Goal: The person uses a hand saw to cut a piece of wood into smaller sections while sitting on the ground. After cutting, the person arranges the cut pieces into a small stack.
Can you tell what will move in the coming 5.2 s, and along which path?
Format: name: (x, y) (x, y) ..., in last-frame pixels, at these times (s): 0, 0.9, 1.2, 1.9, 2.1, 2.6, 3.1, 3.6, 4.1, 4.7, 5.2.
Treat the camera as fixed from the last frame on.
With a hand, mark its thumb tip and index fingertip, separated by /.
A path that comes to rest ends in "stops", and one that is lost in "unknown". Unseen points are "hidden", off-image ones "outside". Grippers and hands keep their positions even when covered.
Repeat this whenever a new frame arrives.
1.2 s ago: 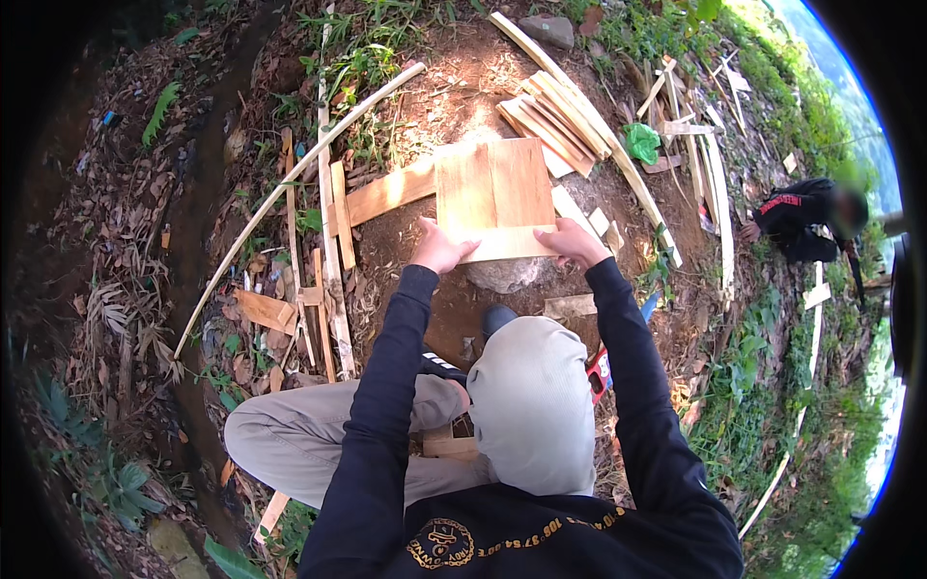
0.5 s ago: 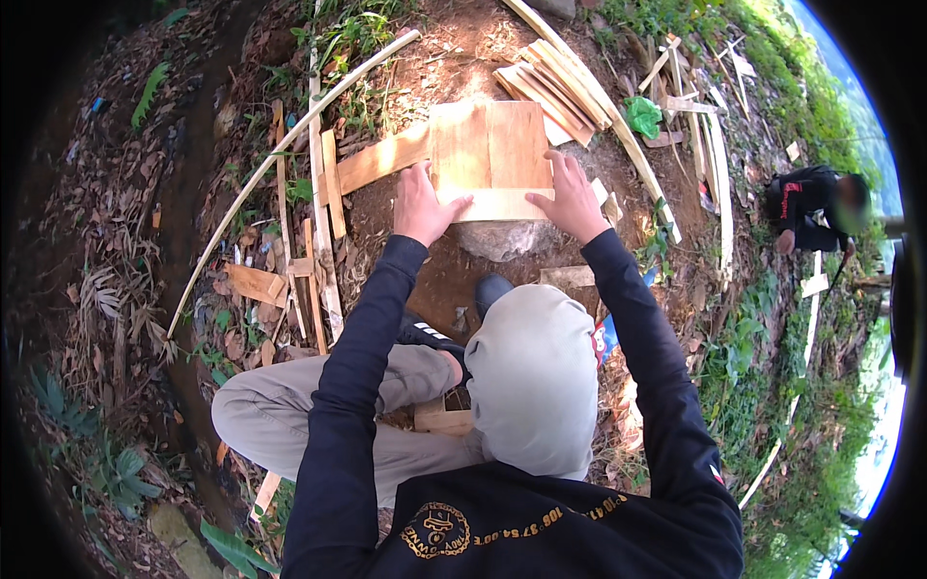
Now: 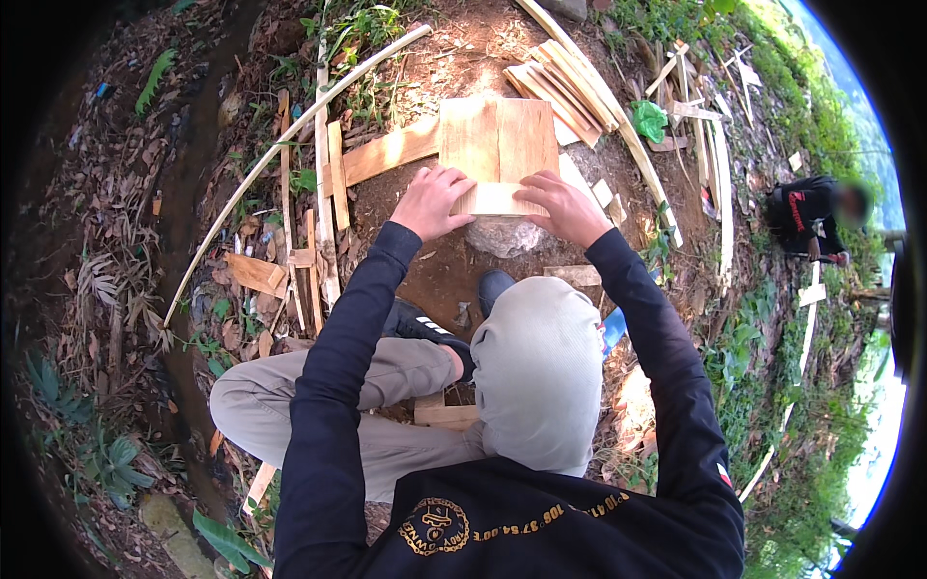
large blue hand saw with red handle: hidden (822, 286) (822, 286) (822, 286) (822, 286) (808, 260) (810, 252) (588, 157) (435, 97) (382, 109) (352, 119)
blue hand saw with red handle: (613, 327) (613, 327) (613, 327) (613, 327) (613, 327) (613, 327) (613, 327) (613, 327) (617, 321) (750, 338) (794, 303)
left hand: (469, 217)/(471, 182) (435, 205)/(434, 169) (372, 184)/(368, 177) (260, 218)/(257, 211) (253, 230)/(243, 227) (257, 207)/(249, 207) (573, 121)/(560, 119) (627, 134)/(625, 144) (523, 66)/(520, 72) (463, 56)/(462, 65) (441, 61)/(442, 69)
right hand: (533, 218)/(521, 196) (639, 295)/(650, 292) (735, 350)/(721, 348) (771, 316)/(752, 319) (780, 307)/(766, 313) (785, 293)/(783, 295) (748, 355)/(744, 353) (645, 277)/(636, 264) (563, 361)/(577, 362) (749, 366)/(744, 369) (778, 284)/(779, 284)

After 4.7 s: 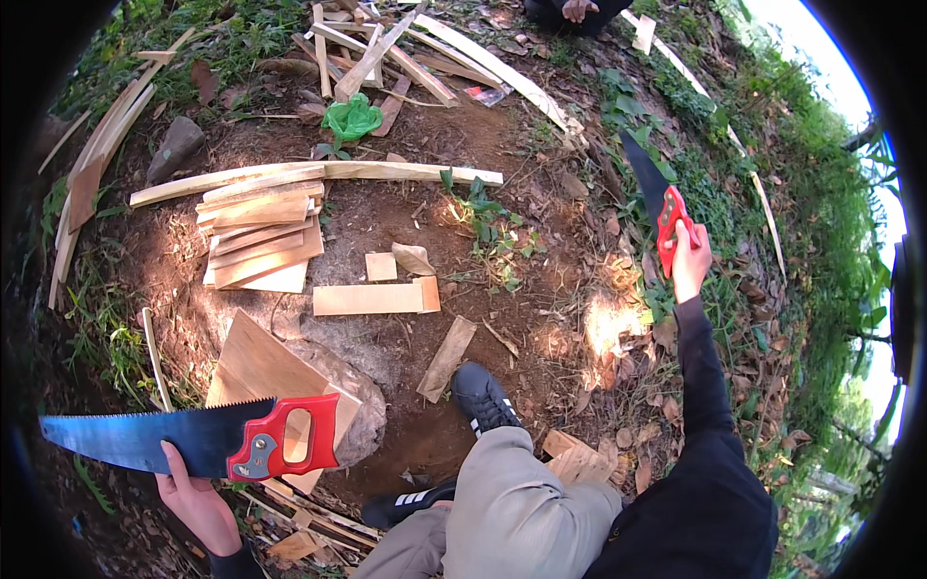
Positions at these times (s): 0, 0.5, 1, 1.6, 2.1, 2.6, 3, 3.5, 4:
large blue hand saw with red handle: (200, 440) (200, 469) (206, 476) (208, 482) (170, 358) (71, 409) hidden hidden hidden
blue hand saw with red handle: (658, 200) (658, 92) (632, 81) (631, 58) outside hidden hidden hidden hidden
left hand: (161, 448)/(171, 433) (165, 473)/(172, 457) (170, 479)/(176, 465) (173, 483)/(179, 470) (113, 361)/(122, 353) (60, 453)/(68, 452) unknown
right hand: (683, 223)/(681, 229) (622, 92)/(623, 90) (605, 88)/(607, 87) (616, 72)/(616, 62) (511, 277)/(494, 273) (659, 391)/(653, 378) (735, 554)/(735, 542) (803, 440)/(791, 430) (823, 70)/(819, 67)

